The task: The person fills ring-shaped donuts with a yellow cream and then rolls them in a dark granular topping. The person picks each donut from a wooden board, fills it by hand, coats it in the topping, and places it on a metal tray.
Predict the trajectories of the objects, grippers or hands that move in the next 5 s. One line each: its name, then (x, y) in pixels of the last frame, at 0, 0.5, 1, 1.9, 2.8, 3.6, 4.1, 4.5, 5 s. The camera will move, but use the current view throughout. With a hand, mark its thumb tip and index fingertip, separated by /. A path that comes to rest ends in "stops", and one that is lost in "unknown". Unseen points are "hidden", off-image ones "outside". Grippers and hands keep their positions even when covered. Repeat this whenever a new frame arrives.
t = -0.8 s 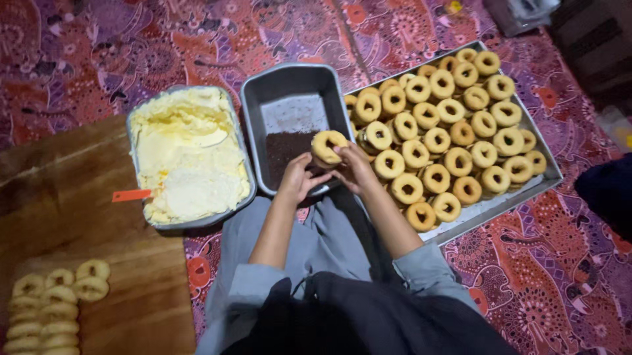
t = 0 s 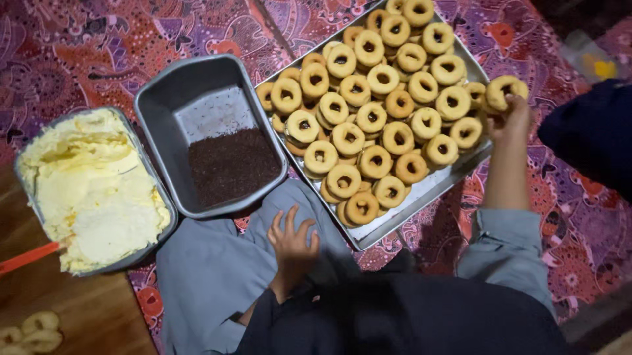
filled double ring donut: (507, 94) (491, 92) (472, 120) stops
golden ring donut: (41, 341) (41, 341) (41, 341) (81, 303) (183, 293) (152, 281) (150, 285) (145, 287) (163, 267)
golden ring donut: (41, 323) (41, 323) (41, 323) (99, 289) (186, 282) (110, 278) (122, 249) (129, 282) (160, 266)
left hand: (315, 234)/(312, 221) (320, 229)/(317, 219) (217, 254)/(207, 249) (114, 283)/(106, 288) (190, 274)/(206, 256) (146, 289)/(153, 268) (138, 297)/(148, 272) (134, 298)/(144, 271) (151, 277)/(162, 255)
right hand: (509, 93)/(504, 92) (495, 85)/(498, 90) (362, 154)/(375, 139) (283, 220)/(286, 205) (192, 303)/(183, 279) (145, 277)/(125, 275) (140, 266)/(128, 264) (150, 295)/(131, 291) (177, 275)/(157, 272)

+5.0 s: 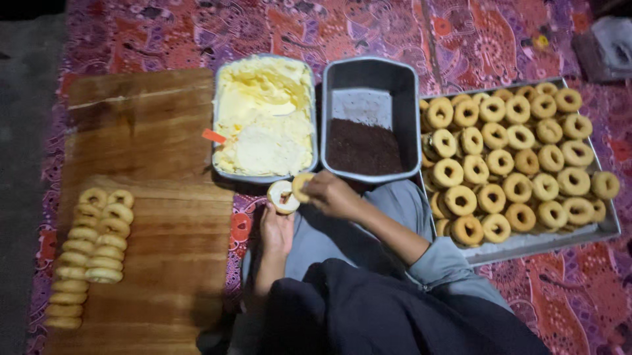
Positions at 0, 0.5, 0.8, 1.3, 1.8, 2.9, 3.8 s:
golden ring donut: (283, 196) (345, 166) (353, 155) (372, 141) (529, 183) (583, 200) (583, 200)
golden ring donut: (304, 187) (379, 159) (386, 148) (371, 148) (525, 187) (580, 203) (580, 203)
metal tray of donuts: (515, 170) (515, 170) (515, 170) (515, 170) (515, 170) (515, 170) (525, 85)
left hand: (269, 200)/(280, 188) (338, 173)/(340, 171) (351, 158)/(348, 158) (354, 144)/(364, 140) (326, 156)/(322, 147) (307, 199)/(294, 183) (314, 196)/(303, 179)
right hand: (309, 203)/(298, 191) (373, 158)/(375, 156) (399, 151)/(391, 144) (382, 146)/(393, 128) (535, 193)/(530, 187) (472, 250)/(474, 247) (473, 160)/(474, 159)

